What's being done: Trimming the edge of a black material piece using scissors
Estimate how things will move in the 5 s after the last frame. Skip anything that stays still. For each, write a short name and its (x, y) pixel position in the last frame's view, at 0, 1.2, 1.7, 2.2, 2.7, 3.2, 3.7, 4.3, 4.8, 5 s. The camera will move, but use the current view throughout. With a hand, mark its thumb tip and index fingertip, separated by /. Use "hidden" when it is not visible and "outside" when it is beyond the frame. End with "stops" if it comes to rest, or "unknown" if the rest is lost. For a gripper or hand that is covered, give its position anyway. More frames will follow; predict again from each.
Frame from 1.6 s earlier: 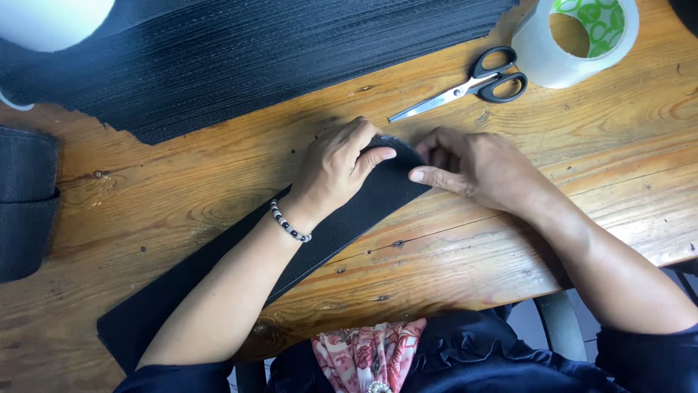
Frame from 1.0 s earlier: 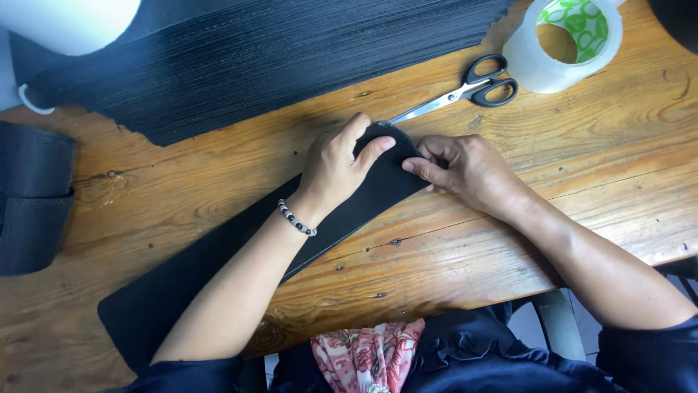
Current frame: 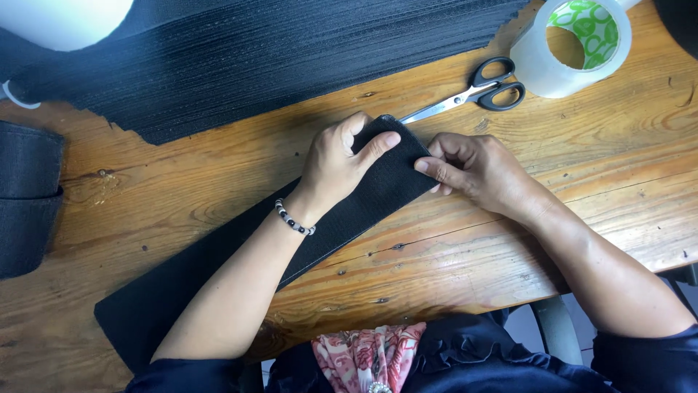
black fabric strip with logo: (302, 251) (307, 253) (308, 254) (306, 251) (242, 222) (238, 222) (236, 222) (229, 223) (213, 224) (210, 224)
left hand: (393, 136)/(374, 143) (392, 136)/(362, 151) (389, 135)/(359, 151) (390, 127)/(365, 148) (390, 155)/(350, 152) (394, 156)/(358, 151) (392, 154)/(364, 146) (379, 144)/(335, 145) (351, 121)/(347, 106) (343, 116)/(335, 113)
right hand: (419, 168)/(429, 175) (418, 178)/(430, 179) (421, 185)/(431, 183) (417, 174)/(431, 175) (404, 185)/(415, 187) (407, 185)/(420, 185) (445, 134)/(443, 135) (503, 101)/(496, 75) (490, 123)/(501, 100) (482, 133)/(477, 123)

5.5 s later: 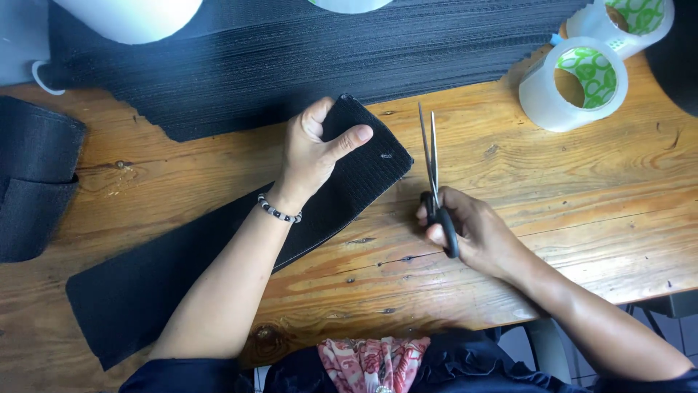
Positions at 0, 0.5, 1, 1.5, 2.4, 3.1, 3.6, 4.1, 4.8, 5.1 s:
black fabric strip with logo: (229, 223) (215, 222) (213, 223) (213, 223) (210, 226) (212, 225) stops
black-handled scissors: (435, 194) (415, 184) (410, 181) (411, 175) (407, 179) (405, 177) (405, 178) (405, 178) (406, 179) (411, 181)
left hand: (372, 129)/(356, 119) (357, 110)/(332, 110) (352, 116)/(330, 113) (353, 118)/(332, 116) (356, 113)/(328, 119) (352, 117)/(338, 108) (353, 118)/(335, 113) (351, 118)/(335, 113) (352, 119)/(339, 108) (355, 120)/(340, 110)
right hand: (421, 229)/(424, 215) (406, 215)/(411, 208) (402, 210)/(408, 209) (406, 204)/(402, 210) (402, 209)/(400, 212) (401, 207)/(400, 211) (401, 206)/(399, 211) (399, 208)/(398, 211) (398, 210)/(400, 210) (401, 209)/(410, 216)

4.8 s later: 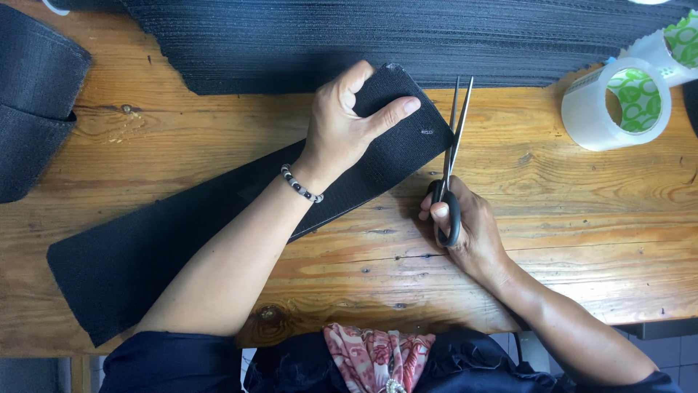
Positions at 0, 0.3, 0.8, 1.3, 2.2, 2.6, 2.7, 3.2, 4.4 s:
black fabric strip with logo: (243, 193) (244, 194) (244, 193) (247, 191) (268, 196) (280, 204) (281, 204) (286, 203) (291, 199)
black-handled scissors: (447, 175) (451, 178) (453, 180) (455, 183) (500, 145) (497, 128) (496, 137) (495, 146) (491, 186)
left hand: (413, 102)/(397, 88) (415, 104)/(397, 90) (417, 106)/(383, 105) (419, 109)/(381, 106) (446, 151)/(412, 140) (463, 194)/(429, 172) (463, 197)/(429, 176) (461, 182)/(451, 173) (457, 176)/(464, 171)
right hand: (437, 206)/(428, 206) (437, 205)/(437, 213) (441, 207)/(446, 218) (443, 208)/(458, 223) (477, 183)/(498, 185) (474, 173)/(474, 159) (472, 179)/(475, 171) (469, 182)/(480, 180) (502, 238)/(517, 202)

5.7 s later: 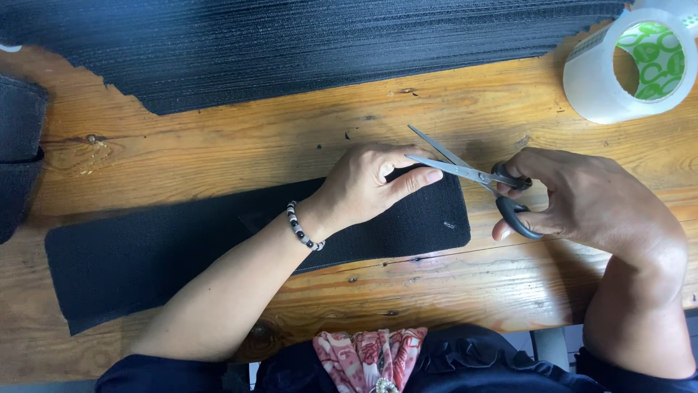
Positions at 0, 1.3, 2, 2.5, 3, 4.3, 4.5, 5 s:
black-handled scissors: (482, 178) (478, 173) (477, 172) (479, 172) (506, 152) (493, 123) stops
left hand: (435, 176)/(444, 168) (433, 170)/(445, 159) (434, 173)/(440, 165) (433, 174)/(432, 169) (436, 176)/(428, 177) (433, 164)/(416, 173) (429, 163)/(431, 154) (427, 161)/(426, 155)
right hand: (498, 236)/(510, 194) (489, 228)/(519, 197) (485, 220)/(514, 194) (489, 222)/(523, 196) (515, 192)/(523, 185) (512, 143)/(516, 138) (478, 190)/(448, 179) (432, 203)/(459, 224)

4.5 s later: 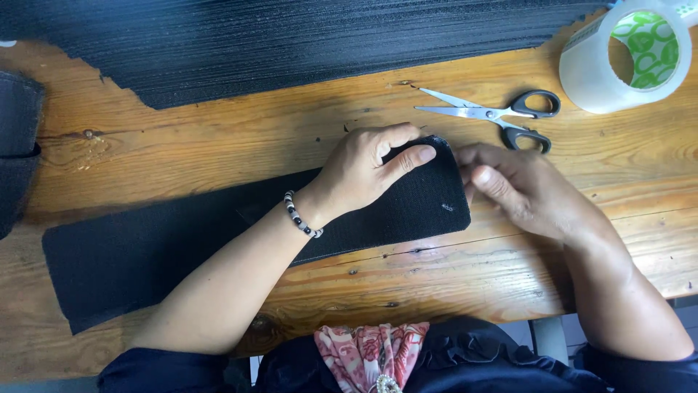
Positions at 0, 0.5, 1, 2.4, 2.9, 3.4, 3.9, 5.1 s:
black fabric strip with logo: (251, 215) (251, 217) (296, 238) (391, 206) (400, 178) (370, 151) (359, 171) (355, 148)
left hand: (429, 153)/(431, 145) (427, 151)/(426, 146) (429, 159)/(392, 162) (512, 73)/(504, 29) outside (209, 160)/(210, 186) (187, 189)/(176, 181) (159, 178)/(163, 161)
right hand: (478, 178)/(448, 170) (433, 194)/(460, 215) (454, 184)/(465, 203) (425, 216)/(431, 204) (411, 238)/(407, 204) (500, 164)/(497, 132) (511, 163)/(499, 153) (560, 128)/(575, 120)

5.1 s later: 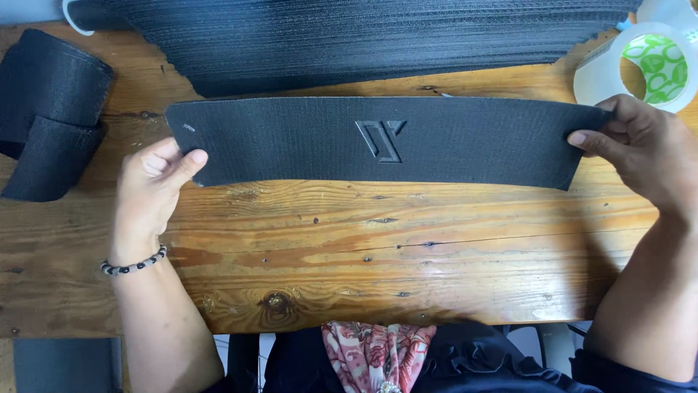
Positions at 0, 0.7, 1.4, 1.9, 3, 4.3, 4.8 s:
black fabric strip with logo: (380, 141) (411, 141) (410, 139) (406, 145) stops
left hand: (204, 153)/(208, 140) (231, 164)/(218, 162) (231, 165)/(218, 158) (220, 154)/(194, 180) (225, 153)/(206, 175) (222, 154)/(206, 172) (223, 156)/(209, 167)
right hand: (574, 137)/(589, 130) (605, 133)/(623, 124) (605, 131)/(626, 121) (597, 133)/(615, 122) stops

